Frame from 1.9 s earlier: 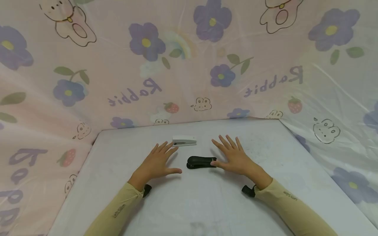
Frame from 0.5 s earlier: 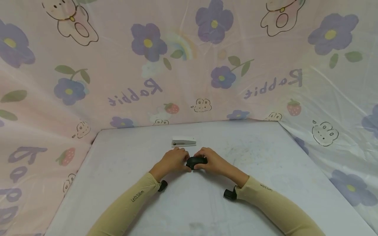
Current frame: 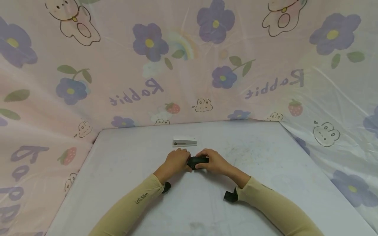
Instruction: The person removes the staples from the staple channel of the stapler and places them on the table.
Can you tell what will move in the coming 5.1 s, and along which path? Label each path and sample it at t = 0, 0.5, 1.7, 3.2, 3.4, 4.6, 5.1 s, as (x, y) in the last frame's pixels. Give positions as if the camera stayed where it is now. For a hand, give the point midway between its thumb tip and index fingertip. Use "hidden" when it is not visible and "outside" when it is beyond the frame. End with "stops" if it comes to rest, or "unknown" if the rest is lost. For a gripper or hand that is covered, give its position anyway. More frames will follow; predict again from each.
black stapler: (201, 161) (200, 160) (207, 165) (212, 163) stops
right hand: (196, 163) (198, 160) (222, 156) (229, 155) (221, 154) (202, 166) (202, 165)

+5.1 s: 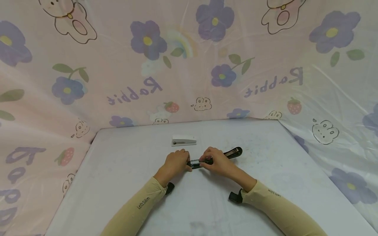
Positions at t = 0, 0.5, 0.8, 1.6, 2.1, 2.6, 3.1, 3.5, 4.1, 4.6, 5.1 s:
silver staple strip: (196, 162) (194, 161) (195, 160) (200, 163) (203, 172) (204, 173) stops
left hand: (191, 168) (191, 168) (191, 168) (191, 168) (191, 168) (191, 168) (191, 169) (185, 163) (172, 147) stops
right hand: (201, 165) (200, 163) (198, 161) (205, 165) (207, 172) (209, 175) (210, 175) (204, 163) (192, 142) (183, 138) (178, 140)

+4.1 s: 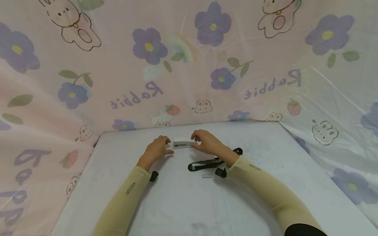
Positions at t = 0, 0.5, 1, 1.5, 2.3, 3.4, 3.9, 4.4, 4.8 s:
white stapler: (185, 142) (183, 142) (182, 142) (181, 142) (184, 142) (190, 142) (192, 142) stops
right hand: (193, 144) (184, 140) (179, 142) (179, 142) (183, 136) (199, 131) (205, 133) (211, 136) (209, 138)

